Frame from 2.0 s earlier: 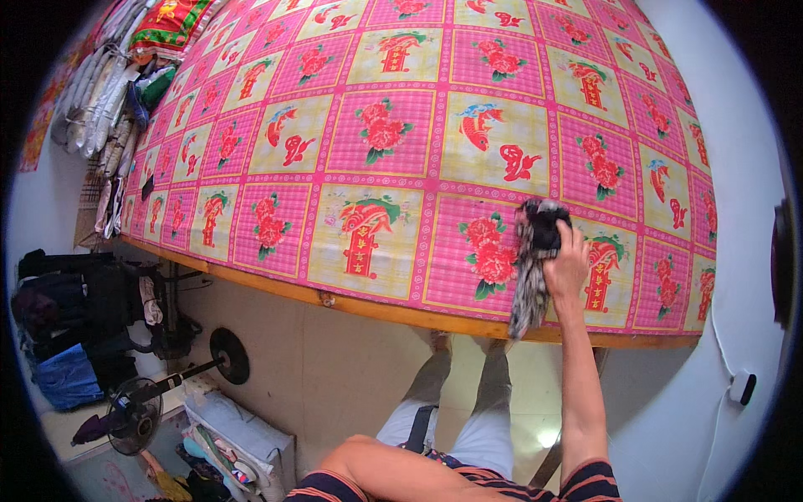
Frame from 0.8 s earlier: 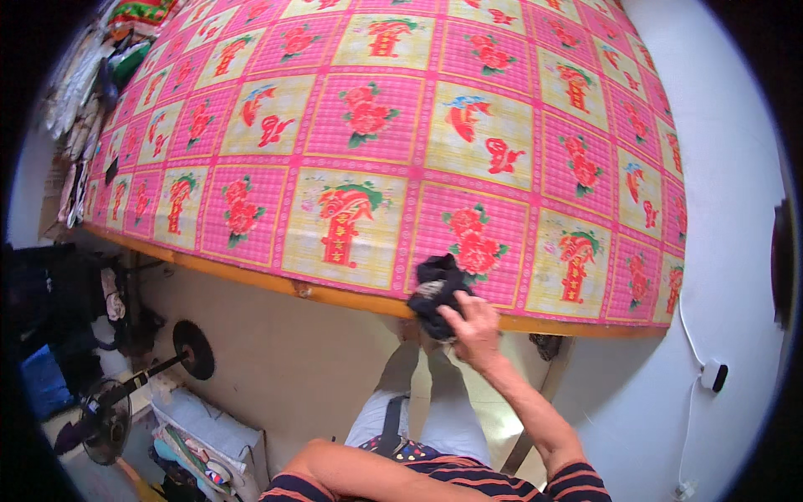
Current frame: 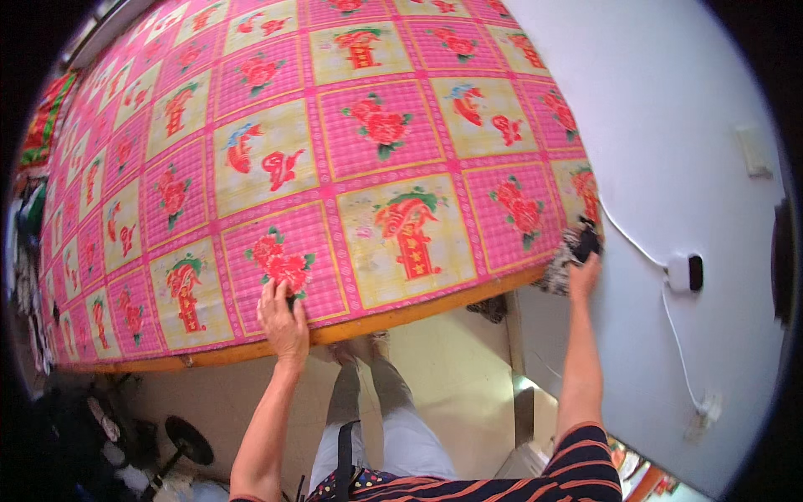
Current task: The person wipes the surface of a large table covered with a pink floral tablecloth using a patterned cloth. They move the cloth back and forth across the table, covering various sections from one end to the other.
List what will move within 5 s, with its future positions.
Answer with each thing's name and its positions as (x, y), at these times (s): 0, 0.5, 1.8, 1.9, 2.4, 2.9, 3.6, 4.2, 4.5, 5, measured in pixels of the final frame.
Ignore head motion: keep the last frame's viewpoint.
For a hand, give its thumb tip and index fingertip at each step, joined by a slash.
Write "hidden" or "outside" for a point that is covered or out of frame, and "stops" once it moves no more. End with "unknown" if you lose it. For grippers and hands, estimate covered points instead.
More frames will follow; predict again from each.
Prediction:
black and leopard-print cloth: (572, 255) (532, 262) (135, 328) (136, 310) (161, 292) (175, 316) (117, 334) (126, 318) (109, 300) (104, 323)
left hand: (297, 302)/(284, 283) (308, 300)/(291, 277) (161, 334)/(138, 325) (164, 313)/(143, 306) (173, 317)/(160, 304) (184, 343)/(168, 324) (137, 339)/(118, 332) (137, 335)/(119, 318) (123, 301)/(106, 293) (116, 334)/(100, 323)
right hand: (578, 264)/(595, 250) (528, 276)/(542, 251) (324, 226)/(333, 204) (327, 226)/(335, 203) (333, 228)/(341, 205) (336, 227)/(341, 204) (338, 228)/(342, 204) (224, 253)/(223, 230) (214, 257)/(214, 234) (221, 252)/(220, 230)

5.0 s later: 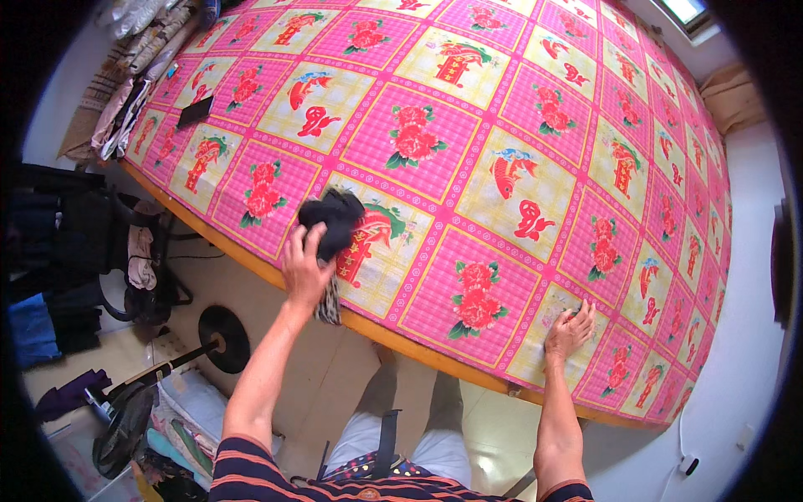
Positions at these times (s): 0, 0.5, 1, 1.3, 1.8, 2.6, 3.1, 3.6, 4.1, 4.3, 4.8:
black and leopard-print cloth: (331, 230) (385, 285) (367, 277) (299, 267) (319, 311) (264, 239) (323, 208) (291, 205) (190, 216) (218, 245) (200, 226)
left hand: (340, 259)/(328, 228) (368, 322)/(375, 290) (373, 320)/(363, 291) (304, 284)/(278, 268) (296, 304)/(293, 305) (263, 248)/(239, 240) (317, 227)/(307, 196) (287, 232)/(281, 202) (185, 212)/(170, 222) (209, 243)/(203, 252) (192, 226)/(194, 234)
right hand: (571, 312)/(588, 300) (573, 312)/(589, 301) (574, 312)/(590, 301) (573, 312)/(589, 300) (575, 313)/(591, 300) (576, 314)/(591, 301) (467, 203)/(475, 181) (425, 182)/(437, 160) (436, 185)/(444, 161) stops

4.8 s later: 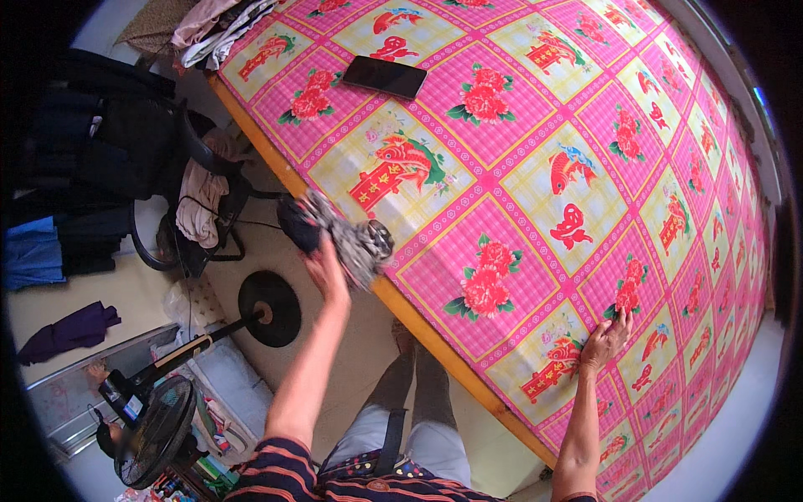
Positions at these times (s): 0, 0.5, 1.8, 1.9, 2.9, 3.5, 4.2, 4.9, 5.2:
black and leopard-print cloth: (334, 236) (313, 217) (446, 201) (448, 201) (395, 137) (334, 76) (274, 95) (263, 148) (315, 216)
black smartphone: (383, 78) (383, 78) (397, 85) (399, 86) (248, 44) (241, 46) stops
left hand: (327, 237)/(315, 237) (310, 199)/(277, 197) (392, 107)/(403, 66) (393, 110)/(405, 68) (252, 58)/(243, 41) (350, 88)/(326, 50) (252, 90)/(250, 68) (247, 143)/(246, 150) (312, 212)/(286, 210)
right hand: (610, 321)/(625, 308) (605, 321)/(621, 306) (431, 220)/(454, 187) (435, 221)/(458, 189) (390, 147)/(401, 113) (434, 72)/(448, 60) (484, 114)/(499, 99) (480, 111)/(496, 97) (477, 110)/(493, 97)

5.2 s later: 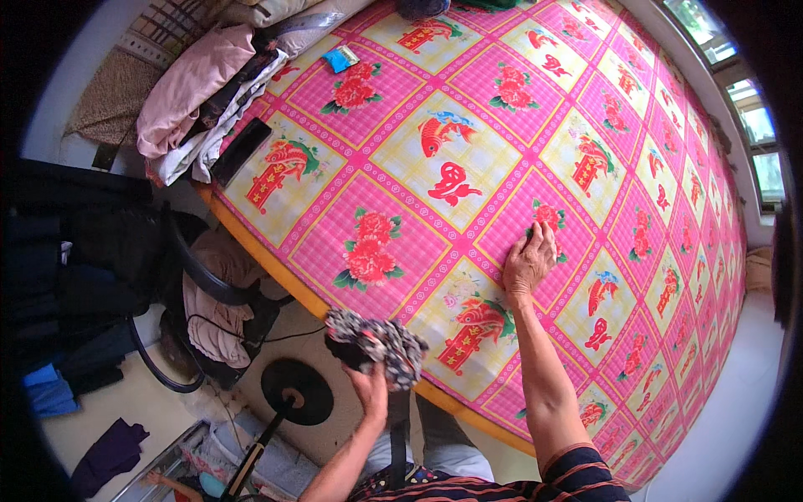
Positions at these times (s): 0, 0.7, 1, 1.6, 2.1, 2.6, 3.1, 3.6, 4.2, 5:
black and leopard-print cloth: (374, 346) (375, 281) (376, 215) (364, 155) (358, 119) (466, 210) (454, 209) (504, 148) (422, 75) (555, 160)
left hand: (379, 353)/(343, 346) (383, 302)/(376, 272) (369, 212)/(356, 175) (378, 128)/(382, 99) (359, 101)/(357, 80) (479, 210)/(480, 177) (381, 141)/(367, 116) (389, 145)/(373, 120) (389, 150)/(373, 126) (381, 143)/(368, 117)
right hand: (525, 238)/(540, 223) (522, 240)/(538, 224) (526, 245)/(541, 227) (529, 254)/(542, 234) (527, 258)/(541, 236) (523, 255)/(537, 235) (471, 229)/(501, 205) (501, 124)/(516, 98) (393, 60)/(388, 40) (546, 153)/(569, 146)

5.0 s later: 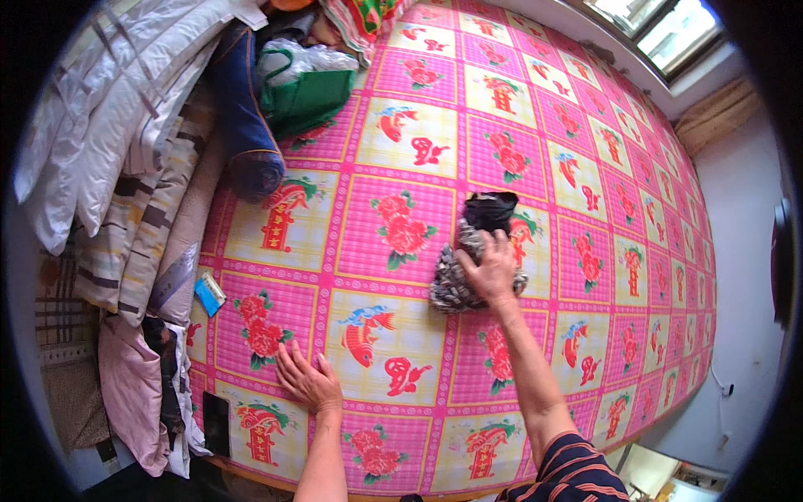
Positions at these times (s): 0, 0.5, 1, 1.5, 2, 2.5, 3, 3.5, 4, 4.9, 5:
black and leopard-print cloth: (476, 255) (517, 295) (537, 368) (552, 386) (567, 373) (529, 324) (538, 344) (621, 390) (565, 396) (561, 373) (560, 372)
left hand: (318, 355)/(291, 341) (311, 351)/(286, 337) (296, 343)/(274, 332) (285, 339)/(264, 327) (279, 339)/(259, 327) (280, 341)/(259, 329) (284, 341)/(262, 329) (279, 330)/(259, 318) (401, 397)/(389, 378) (412, 404)/(400, 385) (412, 404)/(400, 385)
right hand: (464, 256)/(482, 232) (518, 290)/(527, 266) (540, 362)/(552, 341) (559, 379)/(570, 360) (570, 364)/(579, 349) (517, 317)/(516, 305) (521, 368)/(532, 345) (623, 408)/(642, 389) (562, 405)/(589, 384) (598, 375)/(602, 360) (584, 371)/(596, 357)

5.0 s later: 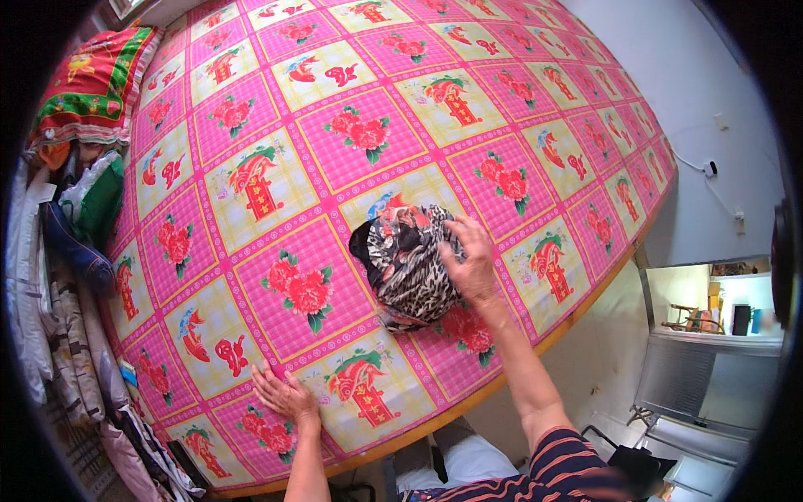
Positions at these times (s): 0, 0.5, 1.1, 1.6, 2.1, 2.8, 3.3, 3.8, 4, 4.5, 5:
black and leopard-print cloth: (412, 265) (449, 231) (438, 249) (454, 296) (520, 318) (539, 298) (537, 273) (527, 233) (526, 244) (495, 217) (476, 191)
left hand: (287, 374)/(263, 362) (290, 374)/(266, 362) (291, 370)/(266, 360) (286, 370)/(262, 359) (279, 366)/(255, 355) (267, 364)/(244, 354) (361, 313)/(340, 298) (395, 287)/(372, 276) (394, 291)/(370, 281) (396, 296)/(371, 285) (399, 298)/(375, 285)
right hand: (439, 248)/(449, 222) (421, 228)/(436, 195) (412, 250)/(420, 219) (425, 302)/(430, 271) (493, 313)/(509, 290) (516, 290)/(532, 269) (512, 270)/(524, 243) (501, 230)/(511, 203) (507, 242)/(509, 216) (471, 219)/(469, 197) (451, 197)/(445, 174)

